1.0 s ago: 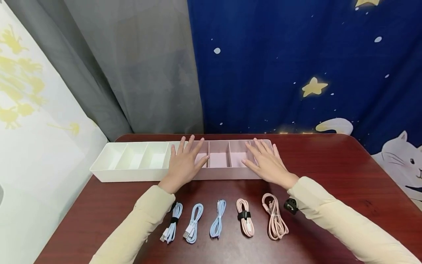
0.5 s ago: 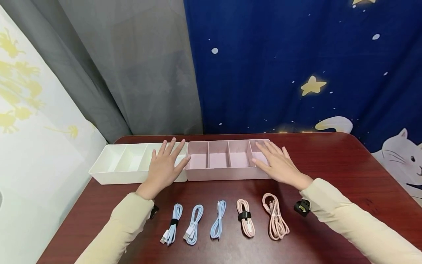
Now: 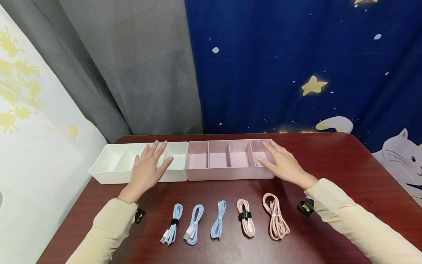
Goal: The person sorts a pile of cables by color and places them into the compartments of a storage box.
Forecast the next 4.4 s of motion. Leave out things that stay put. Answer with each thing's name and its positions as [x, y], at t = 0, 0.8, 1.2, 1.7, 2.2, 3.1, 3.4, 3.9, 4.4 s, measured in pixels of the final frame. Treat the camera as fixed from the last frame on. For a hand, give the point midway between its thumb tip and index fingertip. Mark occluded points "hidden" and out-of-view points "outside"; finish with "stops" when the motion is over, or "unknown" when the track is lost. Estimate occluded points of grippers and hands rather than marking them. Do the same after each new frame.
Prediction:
left hand: [165, 151] [134, 147] [118, 149] [100, 151] [88, 157] [87, 162] [87, 162] stops
right hand: [257, 150] [265, 147] [267, 148] [269, 151] [270, 155] stops

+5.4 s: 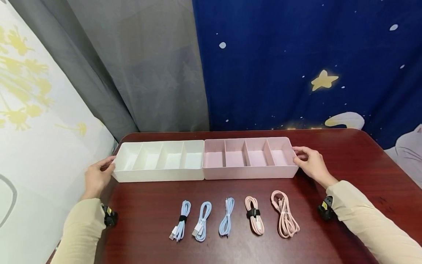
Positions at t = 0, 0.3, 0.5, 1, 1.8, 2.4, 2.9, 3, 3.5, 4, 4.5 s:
white four-compartment storage box: [159, 161] [164, 161] [167, 163] [173, 163] [182, 164] [187, 165] stops
pink four-compartment storage box: [249, 158] [255, 159] [257, 160] [263, 161] [274, 162] [280, 163] stops
left hand: [109, 160] [112, 162] [115, 163] [121, 163] [130, 164] [135, 165] stops
right hand: [290, 153] [297, 154] [300, 155] [308, 156] [320, 158] [326, 159] stops

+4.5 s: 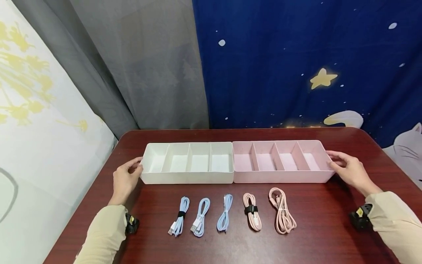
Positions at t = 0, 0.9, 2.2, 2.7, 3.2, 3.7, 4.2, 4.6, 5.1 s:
right hand: [325, 157] [332, 162] [291, 198] [286, 203] [282, 202] [279, 202] stops

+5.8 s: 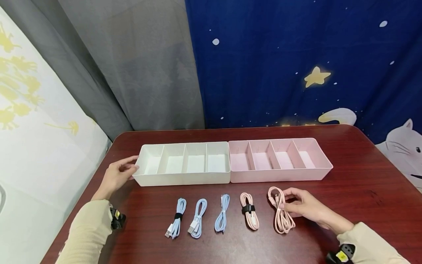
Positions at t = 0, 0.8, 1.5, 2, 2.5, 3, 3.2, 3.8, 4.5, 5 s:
large coiled pink cable: [281, 210] [282, 210] [282, 209] [281, 209] [281, 207] [279, 201] [278, 199] [276, 188] [271, 175] [272, 167]
right hand: [277, 203] [278, 203] [279, 198] [277, 201] [277, 197] [275, 193] [273, 190] [270, 178] [267, 165] [267, 158]

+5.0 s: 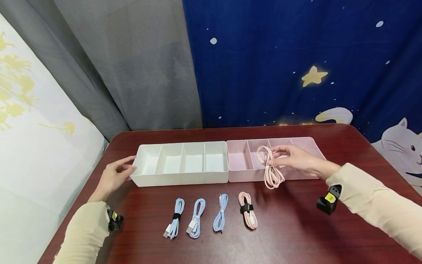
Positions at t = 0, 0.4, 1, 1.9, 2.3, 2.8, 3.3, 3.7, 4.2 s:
large coiled pink cable: [270, 166] [268, 160] [265, 154] [264, 150] [261, 153] [259, 154] [258, 156] stops
right hand: [265, 157] [263, 152] [261, 146] [260, 143] [258, 145] [255, 146] [252, 148] stops

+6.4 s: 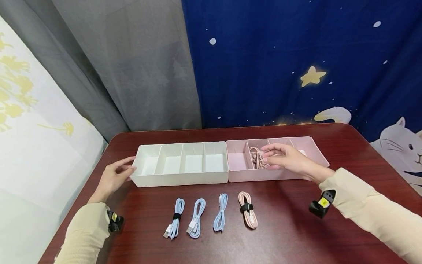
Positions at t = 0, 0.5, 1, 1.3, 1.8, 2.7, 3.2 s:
right hand: [259, 156] [255, 174] [251, 193] [250, 197] [247, 200] [243, 202] [242, 203]

